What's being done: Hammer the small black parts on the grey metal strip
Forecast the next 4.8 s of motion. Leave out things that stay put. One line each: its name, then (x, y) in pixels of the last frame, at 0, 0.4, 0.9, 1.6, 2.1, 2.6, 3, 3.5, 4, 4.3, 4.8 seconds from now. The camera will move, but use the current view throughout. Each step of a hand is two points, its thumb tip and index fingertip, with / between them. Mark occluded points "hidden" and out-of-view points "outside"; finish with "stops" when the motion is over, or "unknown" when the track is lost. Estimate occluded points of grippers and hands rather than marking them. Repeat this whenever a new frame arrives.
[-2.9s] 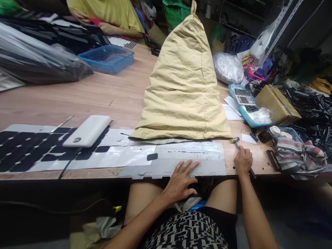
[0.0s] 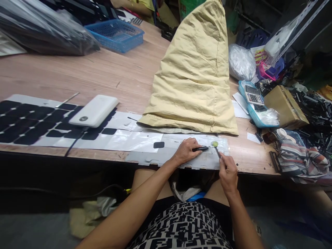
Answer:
small hammer with yellow tip: (219, 154) (240, 146) (240, 146) (240, 146) (240, 146) (240, 146) (240, 146) (241, 146) (213, 157) (204, 157) (214, 153)
small black part: (200, 149) (200, 150) (195, 179) hidden hidden hidden hidden hidden hidden hidden hidden
left hand: (200, 151)/(202, 148) (199, 152)/(201, 149) (192, 181)/(196, 177) (184, 128)/(187, 119) (195, 121)/(193, 120) (189, 121)/(189, 120) (189, 122)/(187, 120) (199, 152)/(201, 146) (199, 151)/(199, 148) stops
right hand: (222, 160)/(218, 152) (243, 151)/(242, 146) (241, 151)/(242, 145) (242, 151)/(242, 145) (241, 151)/(242, 145) (241, 151)/(241, 145) (241, 151)/(241, 145) (242, 151)/(243, 145) (218, 163)/(215, 154) (209, 164)/(204, 154) (219, 159)/(216, 151)

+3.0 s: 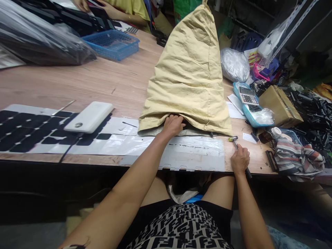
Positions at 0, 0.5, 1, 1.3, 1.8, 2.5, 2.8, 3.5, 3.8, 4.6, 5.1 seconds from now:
small hammer with yellow tip: (236, 146) (237, 146) (208, 158) (198, 158) (209, 153) (239, 145) stops
small black part: hidden (194, 151) (196, 150) (195, 149) (195, 149) (189, 177) hidden hidden hidden hidden hidden
small black part: hidden hidden hidden hidden hidden hidden hidden hidden (183, 119) (174, 139) (193, 148)
left hand: (184, 124)/(182, 123) (194, 154)/(197, 147) (195, 153)/(194, 150) (195, 151)/(193, 152) (194, 152)/(194, 150) (187, 179)/(190, 175) (189, 189)/(188, 181) (185, 124)/(178, 112) (184, 122)/(180, 115) (177, 140)/(177, 135) (194, 150)/(196, 142)
right hand: (237, 151)/(238, 145) (238, 151)/(239, 145) (212, 163)/(210, 154) (203, 164)/(198, 155) (213, 160)/(210, 151) (241, 149)/(241, 144) stops

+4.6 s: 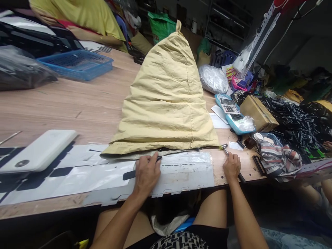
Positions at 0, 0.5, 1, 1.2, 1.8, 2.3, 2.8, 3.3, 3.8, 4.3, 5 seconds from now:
small hammer with yellow tip: (227, 154) (227, 154) (226, 161) (204, 167) (191, 170) (217, 160) (222, 156) (222, 156) (223, 157) (223, 156) (197, 173)
small black part: (155, 159) (178, 165) (178, 163) (178, 163) (179, 163) (179, 165) (177, 186) hidden hidden hidden hidden
left hand: (159, 160)/(160, 153) (179, 167)/(181, 158) (177, 165)/(179, 161) (178, 165)/(179, 162) (178, 165)/(180, 162) (178, 168)/(179, 165) (174, 191)/(179, 186) (176, 182)/(172, 184) (169, 145)/(164, 141) (181, 164)/(177, 163) (184, 169)/(184, 165)
right hand: (229, 157)/(228, 153) (229, 157)/(229, 153) (227, 167)/(227, 166) (208, 177)/(207, 166) (196, 181)/(192, 169) (220, 168)/(219, 159) (226, 166)/(225, 159) (226, 166)/(225, 158) (225, 166)/(225, 158) (225, 166)/(225, 159) (201, 183)/(198, 171)

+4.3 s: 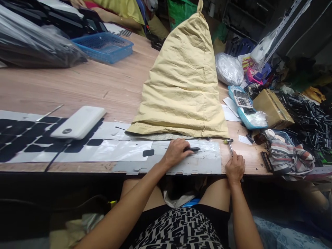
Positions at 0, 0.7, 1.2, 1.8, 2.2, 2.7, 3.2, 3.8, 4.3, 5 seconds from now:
small hammer with yellow tip: (231, 149) (207, 161) (204, 161) (233, 148) (234, 149) (233, 149) (233, 148) (232, 149) (231, 148) (199, 158)
small black part: (192, 149) (193, 153) (193, 152) (193, 152) (188, 178) hidden hidden hidden hidden hidden
small black part: hidden hidden hidden hidden hidden hidden (206, 138) (200, 140) (192, 148) (192, 147)
left hand: (192, 151)/(188, 149) (194, 155)/(194, 152) (194, 155)/(194, 152) (193, 155)/(193, 152) (188, 182)/(189, 177) (187, 186)/(186, 182) (202, 139)/(202, 136) (201, 141)/(199, 140) (192, 150)/(191, 147) (192, 150)/(192, 147)
right hand: (233, 158)/(233, 152) (210, 170)/(207, 159) (208, 172)/(205, 161) (236, 157)/(235, 150) (235, 156)/(235, 150) (234, 157)/(235, 150) (234, 157)/(234, 150) (233, 157)/(234, 150) (233, 156)/(232, 149) (204, 166)/(201, 156)

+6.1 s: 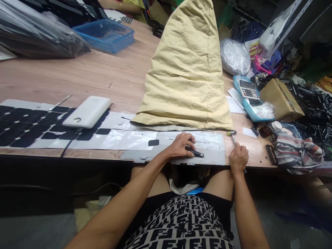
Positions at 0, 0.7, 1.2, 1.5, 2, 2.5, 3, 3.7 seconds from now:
small hammer with yellow tip: (234, 141) (235, 141) (234, 142) (235, 141) (235, 142) (231, 144) (204, 153) (235, 144)
small black part: hidden hidden (188, 117) (192, 118) (190, 136) (196, 143) stops
left hand: (193, 156)/(194, 152) (183, 133)/(183, 132) (189, 119)/(189, 113) (194, 120)/(192, 120) (191, 139)/(191, 132) (196, 146)/(195, 143) stops
right hand: (236, 149)/(236, 143) (236, 148)/(237, 143) (236, 149)/(237, 143) (236, 149)/(237, 143) (236, 149)/(237, 142) (232, 151)/(231, 147) (209, 164)/(204, 154) (237, 153)/(235, 146)

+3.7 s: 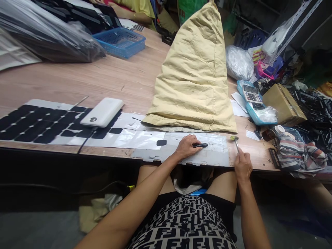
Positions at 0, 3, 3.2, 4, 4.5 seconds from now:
small black part: hidden hidden (200, 140) (200, 148) (199, 146)
left hand: (200, 147)/(200, 145) (200, 127)/(199, 126) (200, 128)/(196, 134) (200, 151)/(202, 144) (198, 149)/(198, 146)
right hand: (240, 155)/(238, 148) (243, 151)/(244, 145) (243, 151)/(244, 145) (243, 151)/(244, 146) (239, 159)/(237, 156)

